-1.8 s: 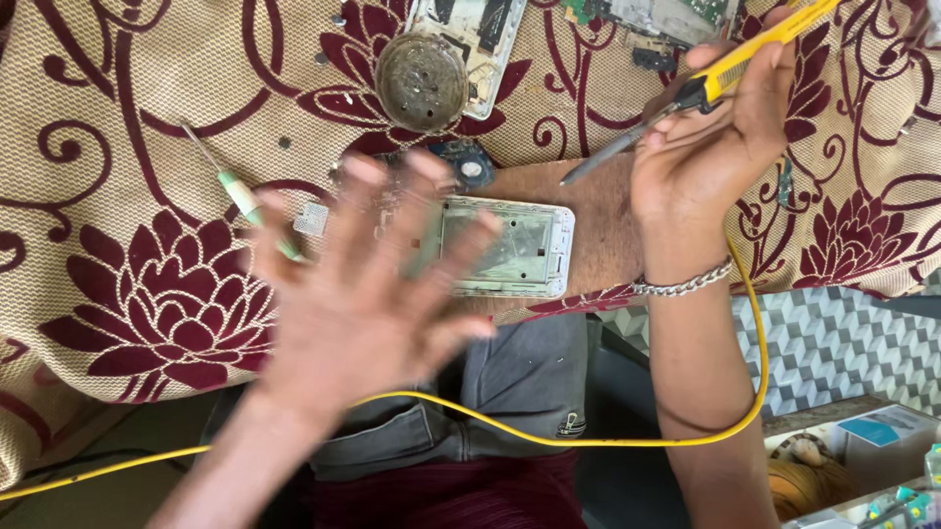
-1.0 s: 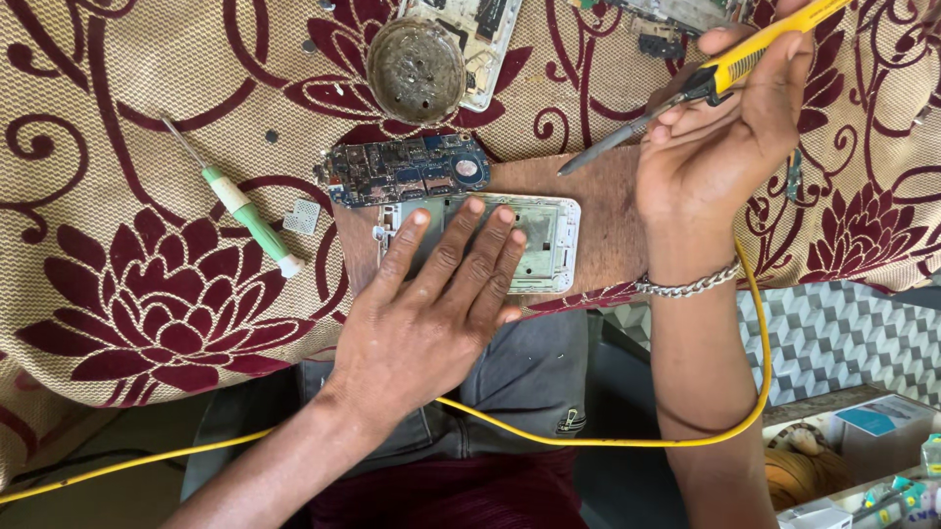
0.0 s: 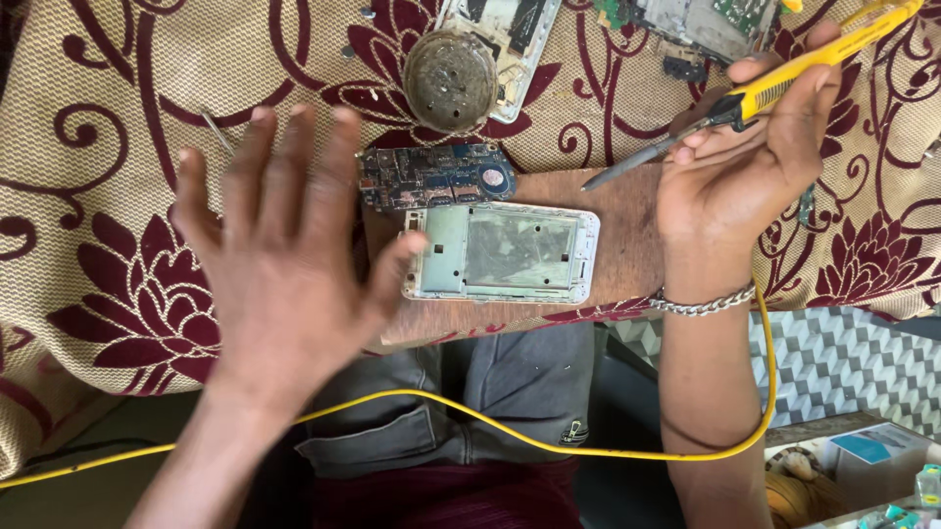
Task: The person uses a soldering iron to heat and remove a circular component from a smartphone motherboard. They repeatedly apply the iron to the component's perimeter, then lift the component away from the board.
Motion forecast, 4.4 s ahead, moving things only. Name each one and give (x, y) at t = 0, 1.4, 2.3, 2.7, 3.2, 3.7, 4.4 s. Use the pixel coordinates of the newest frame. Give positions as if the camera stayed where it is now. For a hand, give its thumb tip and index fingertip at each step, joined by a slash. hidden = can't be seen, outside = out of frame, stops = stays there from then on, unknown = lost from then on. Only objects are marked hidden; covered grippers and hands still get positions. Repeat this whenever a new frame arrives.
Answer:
yellow soldering iron: (743, 104) (719, 99) (737, 98) (736, 100) (671, 180) (669, 180) (655, 200)
blue phone motherboard: (435, 175) (429, 178) (507, 258) (504, 253) (504, 260) (504, 263) (508, 276)
left hand: (417, 230)/(343, 120) (368, 245)/(348, 170) (464, 312)/(440, 246) (465, 309)/(443, 237) (470, 317)/(431, 210) (466, 324)/(435, 226) (461, 328)/(444, 246)
right hand: (825, 83)/(821, 43) (789, 86)/(763, 82) (811, 95)/(781, 84) (805, 95)/(778, 79) (720, 174)/(814, 112) (725, 169)/(837, 119) (709, 207)/(735, 157)

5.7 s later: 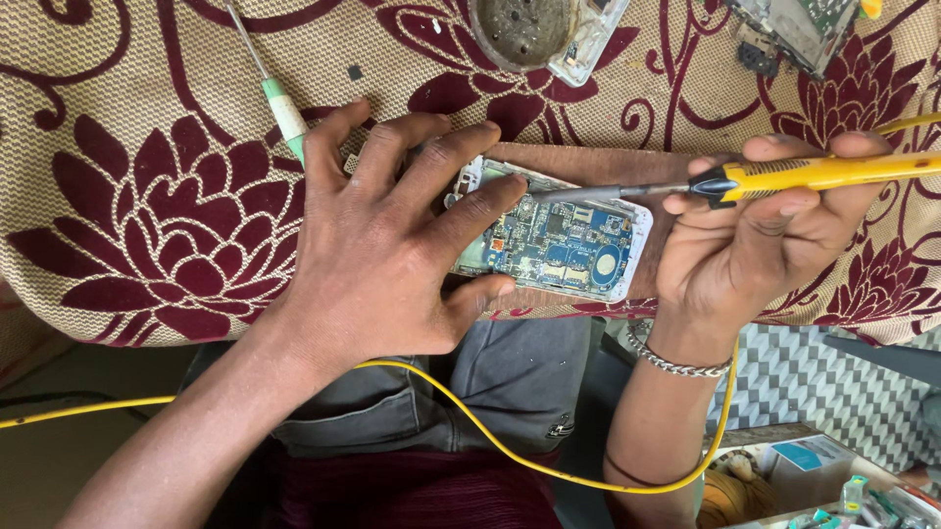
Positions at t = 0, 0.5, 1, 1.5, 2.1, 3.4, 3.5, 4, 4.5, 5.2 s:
yellow soldering iron: (735, 182) (732, 187) (730, 193) (738, 189) (743, 187) (733, 230) (731, 234) (734, 239) stops
right hand: (794, 202)/(830, 154) (790, 201)/(824, 155) (792, 206)/(823, 157) (799, 200)/(830, 156) (808, 204)/(841, 160) (794, 253)/(828, 210) (794, 250)/(825, 205) (795, 255)/(830, 212) (793, 258)/(830, 215) (802, 269)/(826, 219)

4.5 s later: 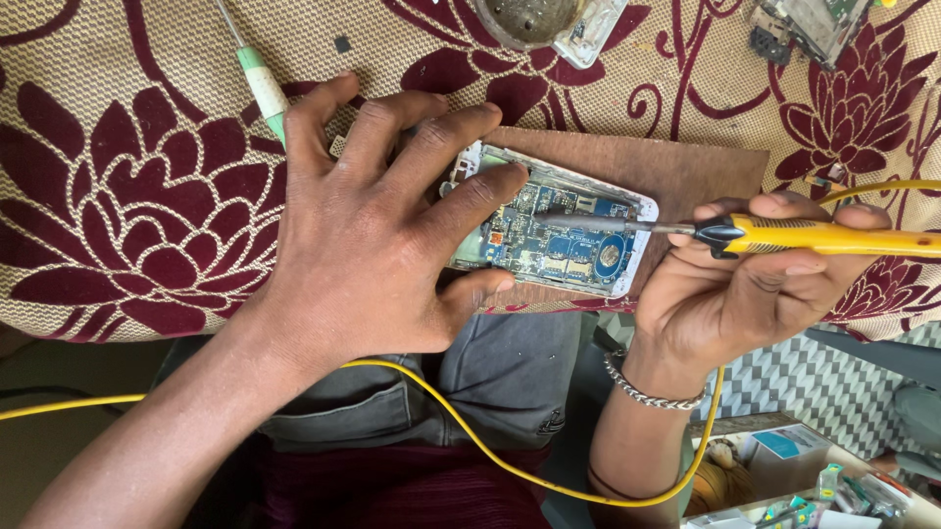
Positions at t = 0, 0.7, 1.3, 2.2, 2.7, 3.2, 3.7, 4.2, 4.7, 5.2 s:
right hand: (806, 258)/(846, 214) (816, 270)/(842, 217) (810, 264)/(850, 219) (813, 271)/(850, 222) (809, 272)/(852, 224) (811, 270)/(854, 223) (810, 274)/(849, 225) stops

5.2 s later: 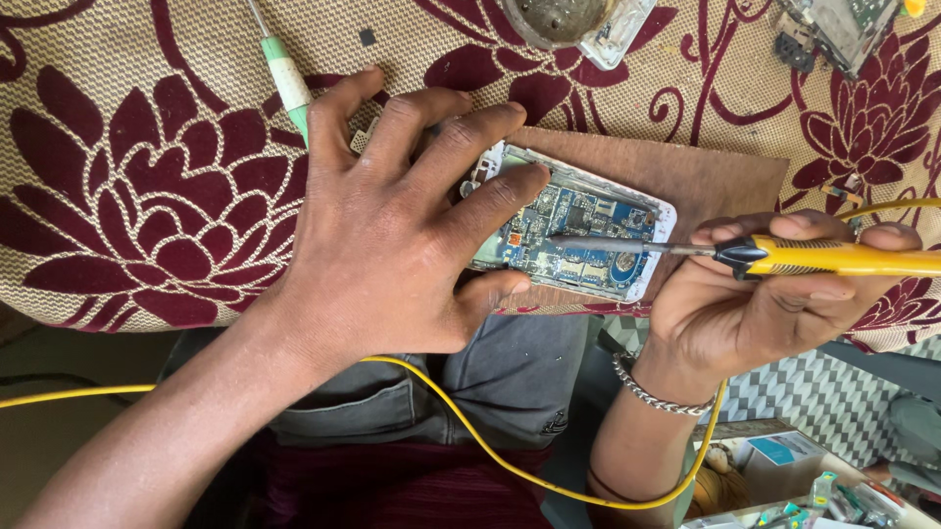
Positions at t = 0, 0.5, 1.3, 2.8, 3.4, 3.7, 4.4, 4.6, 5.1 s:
right hand: (825, 288)/(867, 239) (817, 290)/(873, 244) (835, 282)/(873, 225) (833, 280)/(875, 229) (836, 281)/(884, 236) (840, 284)/(875, 230) (832, 282)/(877, 235) (827, 280)/(882, 232) (835, 284)/(888, 237)

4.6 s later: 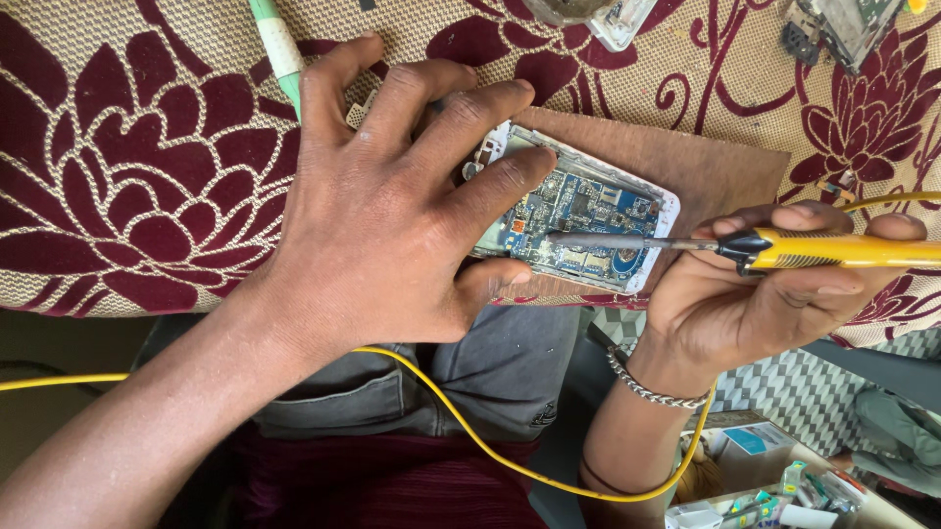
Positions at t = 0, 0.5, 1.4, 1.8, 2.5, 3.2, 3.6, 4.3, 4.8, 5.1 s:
yellow soldering iron: (765, 248) (768, 247) (767, 255) (773, 252) (766, 252) (774, 212) (764, 197) (764, 215) (770, 214) (779, 213)
blue phone motherboard: (585, 226) (586, 227) (585, 229) (586, 229) (583, 234) (574, 256) (572, 257) (576, 243) stops
white smartphone chassis: (572, 209) (573, 209) (572, 212) (571, 212) (568, 216) (560, 237) (558, 239) (563, 226) stops
left hand: (510, 284)/(534, 163) (509, 287)/(531, 165) (512, 286)/(531, 167) (510, 287)/(531, 167) (512, 290)/(529, 170) (490, 288)/(525, 181) (492, 294)/(522, 179) (494, 286)/(521, 172) (505, 290)/(524, 169) (495, 289)/(523, 173)
right hand: (824, 273)/(877, 226) (830, 277)/(882, 231) (819, 275)/(876, 237) (815, 272)/(892, 236) (819, 281)/(882, 229) (866, 223)/(877, 177) (853, 204)/(867, 160) (841, 230)/(849, 181) (859, 229)/(862, 176) (879, 232)/(883, 172)

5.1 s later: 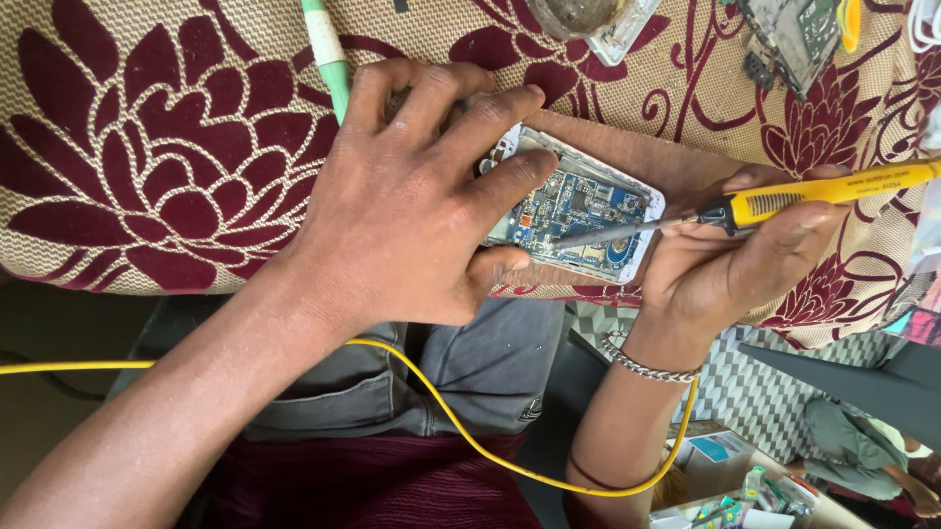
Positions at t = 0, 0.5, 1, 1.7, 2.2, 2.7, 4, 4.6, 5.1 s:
yellow soldering iron: (743, 209) (735, 212) (733, 222) (741, 218) (736, 223) (739, 230) stops
right hand: (825, 220)/(824, 173) (814, 210)/(793, 184) (789, 177)/(780, 205) (828, 194)/(767, 205) (801, 194)/(752, 205) (829, 203)/(770, 212) (706, 213)/(823, 222) (741, 217)/(818, 210) (721, 226)/(834, 201)

